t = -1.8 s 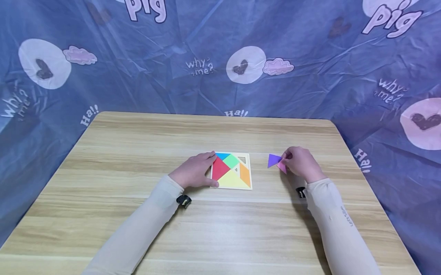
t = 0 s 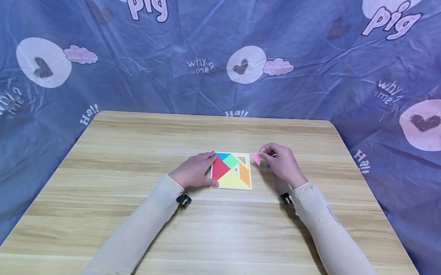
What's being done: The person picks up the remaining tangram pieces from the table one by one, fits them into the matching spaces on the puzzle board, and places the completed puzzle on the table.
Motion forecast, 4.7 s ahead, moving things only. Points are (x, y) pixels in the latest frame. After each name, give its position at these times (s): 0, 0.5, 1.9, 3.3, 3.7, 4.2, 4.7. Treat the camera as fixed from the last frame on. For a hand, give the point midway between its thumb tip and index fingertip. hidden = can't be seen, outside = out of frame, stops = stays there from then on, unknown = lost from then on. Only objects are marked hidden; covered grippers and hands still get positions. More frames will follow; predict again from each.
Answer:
small pink triangle tangram piece: (256, 158) (244, 163) (235, 169) stops
right hand: (265, 155) (252, 158) (240, 164) (251, 176) (250, 179) (245, 175) (243, 178)

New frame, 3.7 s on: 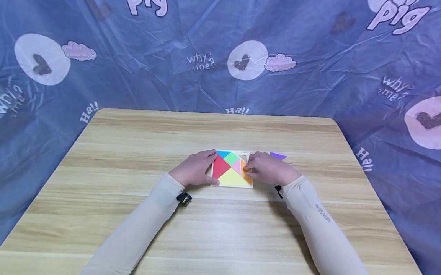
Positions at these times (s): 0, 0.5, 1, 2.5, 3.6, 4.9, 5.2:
purple triangle tangram piece: (277, 156) (277, 156) (277, 156) (277, 156) (270, 152) (266, 154) (264, 152)
right hand: (250, 177) (246, 173) (243, 176) (245, 167) (274, 157) stops

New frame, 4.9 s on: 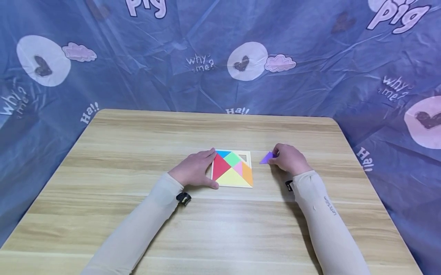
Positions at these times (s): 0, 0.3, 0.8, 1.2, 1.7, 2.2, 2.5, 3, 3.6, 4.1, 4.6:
purple triangle tangram piece: (267, 158) (266, 156) (261, 145) (258, 144) (256, 144) (250, 148) (246, 154) (244, 156) stops
right hand: (277, 159) (278, 157) (272, 147) (270, 144) (268, 142) (259, 145) (256, 149) (252, 152) (252, 155) (251, 158) (251, 164)

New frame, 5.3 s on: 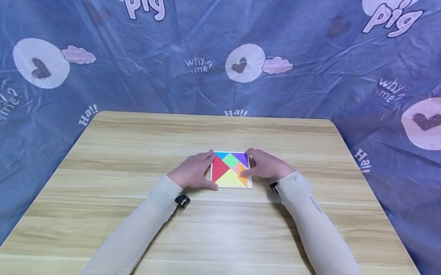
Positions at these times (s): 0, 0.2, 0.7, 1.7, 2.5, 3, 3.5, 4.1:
right hand: (248, 167) (249, 166) (248, 165) (245, 171) (241, 176) (249, 173) (253, 175) (254, 172)

